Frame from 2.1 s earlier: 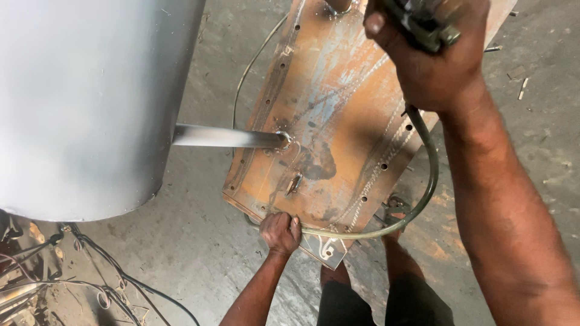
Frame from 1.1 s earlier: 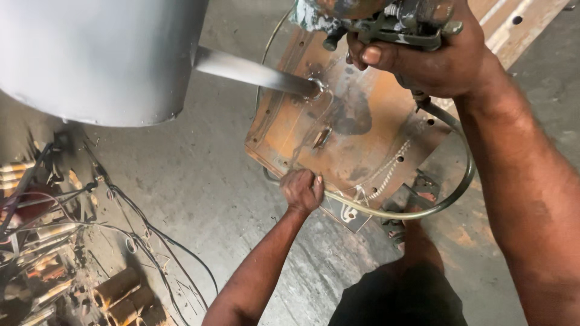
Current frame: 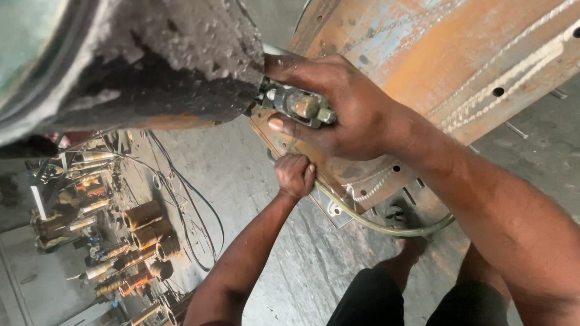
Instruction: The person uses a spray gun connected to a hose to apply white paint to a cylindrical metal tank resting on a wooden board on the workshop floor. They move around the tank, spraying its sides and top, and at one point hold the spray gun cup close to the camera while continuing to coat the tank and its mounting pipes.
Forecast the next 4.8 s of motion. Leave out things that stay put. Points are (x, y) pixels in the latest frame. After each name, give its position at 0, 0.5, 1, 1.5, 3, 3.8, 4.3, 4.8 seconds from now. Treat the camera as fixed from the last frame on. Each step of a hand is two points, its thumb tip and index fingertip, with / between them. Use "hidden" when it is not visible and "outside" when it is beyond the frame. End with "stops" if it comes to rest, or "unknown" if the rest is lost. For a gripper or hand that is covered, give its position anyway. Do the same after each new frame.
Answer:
paint spray gun with cup: (231, 81) (206, 122) (260, 113) (290, 104) (273, 125) (242, 139) (263, 122) (228, 147)
greenish air hose: (399, 233) (393, 233) (393, 262) (344, 262) (349, 266) (344, 272) (350, 273) (354, 281)
left hand: (314, 164)/(305, 168) (318, 163)/(313, 162) (315, 172)/(305, 177) (277, 215)/(271, 225) (294, 217)/(289, 226) (296, 215)/(291, 225) (300, 219)/(295, 228) (300, 216)/(297, 226)
right hand: (282, 125)/(269, 79) (259, 170)/(232, 109) (288, 160)/(277, 121) (270, 135)/(284, 120) (260, 148)/(273, 134) (225, 155)/(237, 129) (251, 142)/(265, 120) (216, 168)/(229, 148)

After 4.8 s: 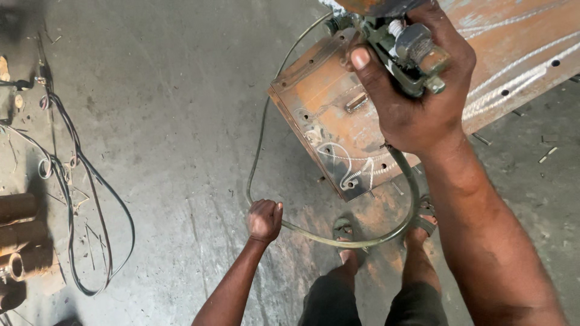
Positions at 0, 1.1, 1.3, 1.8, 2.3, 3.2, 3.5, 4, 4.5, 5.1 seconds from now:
paint spray gun with cup: (388, 32) (387, 48) (388, 51) (365, 57) (245, 43) outside outside outside outside outside
greenish air hose: (370, 243) (362, 247) (366, 248) (400, 257) (373, 237) (457, 247) (508, 221) (520, 196) (510, 198) (525, 197)
left hand: (280, 203)/(274, 214) (279, 211)/(271, 222) (280, 209)/(272, 219) (313, 182)/(305, 190) (310, 185)/(302, 195) (343, 171)/(330, 181) (357, 156)/(347, 169) (355, 154)/(347, 164) (358, 156)/(350, 162) (361, 155)/(352, 162)
right hand: (357, 55)/(377, 39) (366, 63)/(379, 49) (370, 73)/(380, 58) (352, 102)/(366, 67) (276, 98)/(272, 20) (504, 31)/(526, 0) outside outside outside outside

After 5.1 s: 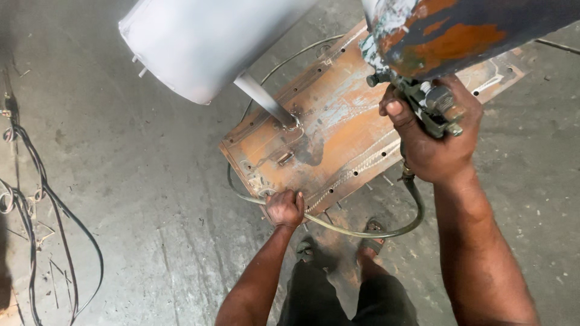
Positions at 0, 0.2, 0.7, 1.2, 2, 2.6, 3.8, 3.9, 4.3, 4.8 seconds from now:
paint spray gun with cup: (419, 71) (426, 61) (420, 65) (413, 72) (389, 86) (404, 69) (412, 57) (398, 59) (375, 72) (371, 76)
right hand: (392, 96)/(404, 81) (396, 90)/(410, 72) (389, 92)/(402, 79) (386, 99)/(396, 81) (368, 114)/(376, 103) (380, 97)/(391, 75) (379, 88)/(393, 68) (371, 94)/(382, 74) (354, 108)/(365, 89) (352, 105)/(361, 87)

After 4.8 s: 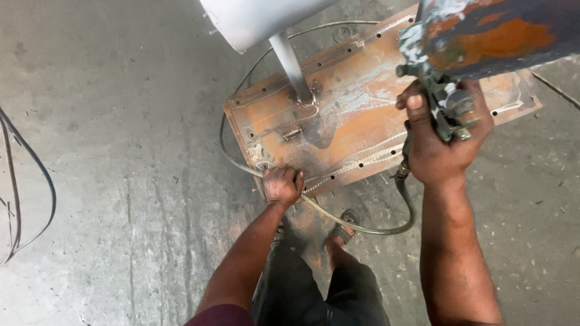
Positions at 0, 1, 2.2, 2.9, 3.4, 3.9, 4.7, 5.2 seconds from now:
paint spray gun with cup: (440, 68) (396, 86) (358, 105) (369, 88) (365, 84) (354, 70) (367, 59) outside
greenish air hose: (376, 232) (351, 251) (276, 283) (267, 276) (271, 280) (271, 279) (283, 280) (314, 268)
left hand: (301, 174)/(294, 177) (288, 179)/(282, 184) (232, 211)/(224, 217) (226, 203)/(218, 210) (227, 203)/(220, 209) (227, 203)/(220, 210) (232, 198)/(223, 206) (238, 187)/(228, 197)
right hand: (411, 94)/(422, 77) (359, 125)/(369, 110) (316, 137)/(323, 127) (315, 127)/(325, 121) (311, 124)/(324, 113) (307, 117)/(317, 105) (321, 112)/(339, 101) (394, 49)/(425, 24)

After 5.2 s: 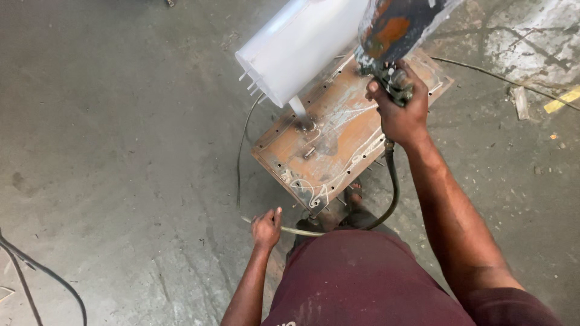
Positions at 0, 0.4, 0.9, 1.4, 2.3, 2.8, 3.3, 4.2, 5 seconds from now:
paint spray gun with cup: (385, 50) outside outside outside outside outside outside outside outside
greenish air hose: (367, 227) (388, 192) (395, 181) (405, 179) (431, 155) (429, 140) (412, 123) (407, 118) (410, 115)
left hand: (280, 208)/(274, 220) (284, 190)/(279, 205) (289, 188)/(284, 203) (294, 184)/(288, 198) (343, 173)/(331, 183) (356, 192)/(336, 188) (344, 183)/(326, 184) (334, 179)/(317, 178) (334, 178)/(317, 177)
right hand: (370, 83)/(378, 69) (374, 5)/outside (368, 8)/outside (406, 4)/outside outside outside outside outside outside

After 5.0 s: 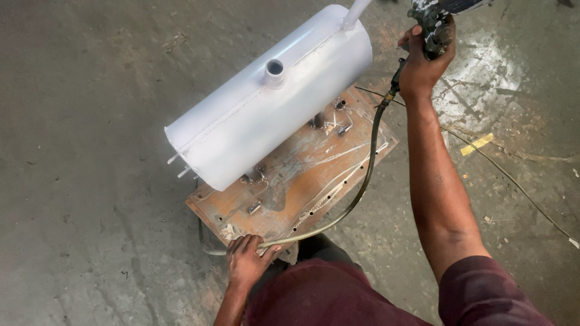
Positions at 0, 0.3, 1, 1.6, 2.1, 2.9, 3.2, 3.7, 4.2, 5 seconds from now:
paint spray gun with cup: (433, 20) (438, 16) (452, 14) (445, 19) (458, 21) (471, 26) (479, 23) (453, 39) (460, 28) (444, 37)
greenish air hose: (357, 199) (356, 194) (360, 191) (363, 190) (364, 195) (386, 213) (394, 209) (399, 212) (406, 216) (405, 209)
left hand: (279, 246)/(261, 242) (277, 244)/(260, 241) (279, 243)/(262, 240) (281, 244)/(263, 240) (282, 244)/(264, 240) (294, 250)/(275, 244) (294, 248)/(276, 241) (297, 248)/(278, 242) stops
right hand: (417, 27)/(435, 10) (422, 23)/(445, 1) (434, 19)/outside (426, 28)/(436, 17) (443, 30)/(456, 10) (468, 41)/(469, 20) (479, 8)/(467, 19) outside/(456, 2) (434, 21)/(438, 19) (439, 5)/(437, 13)

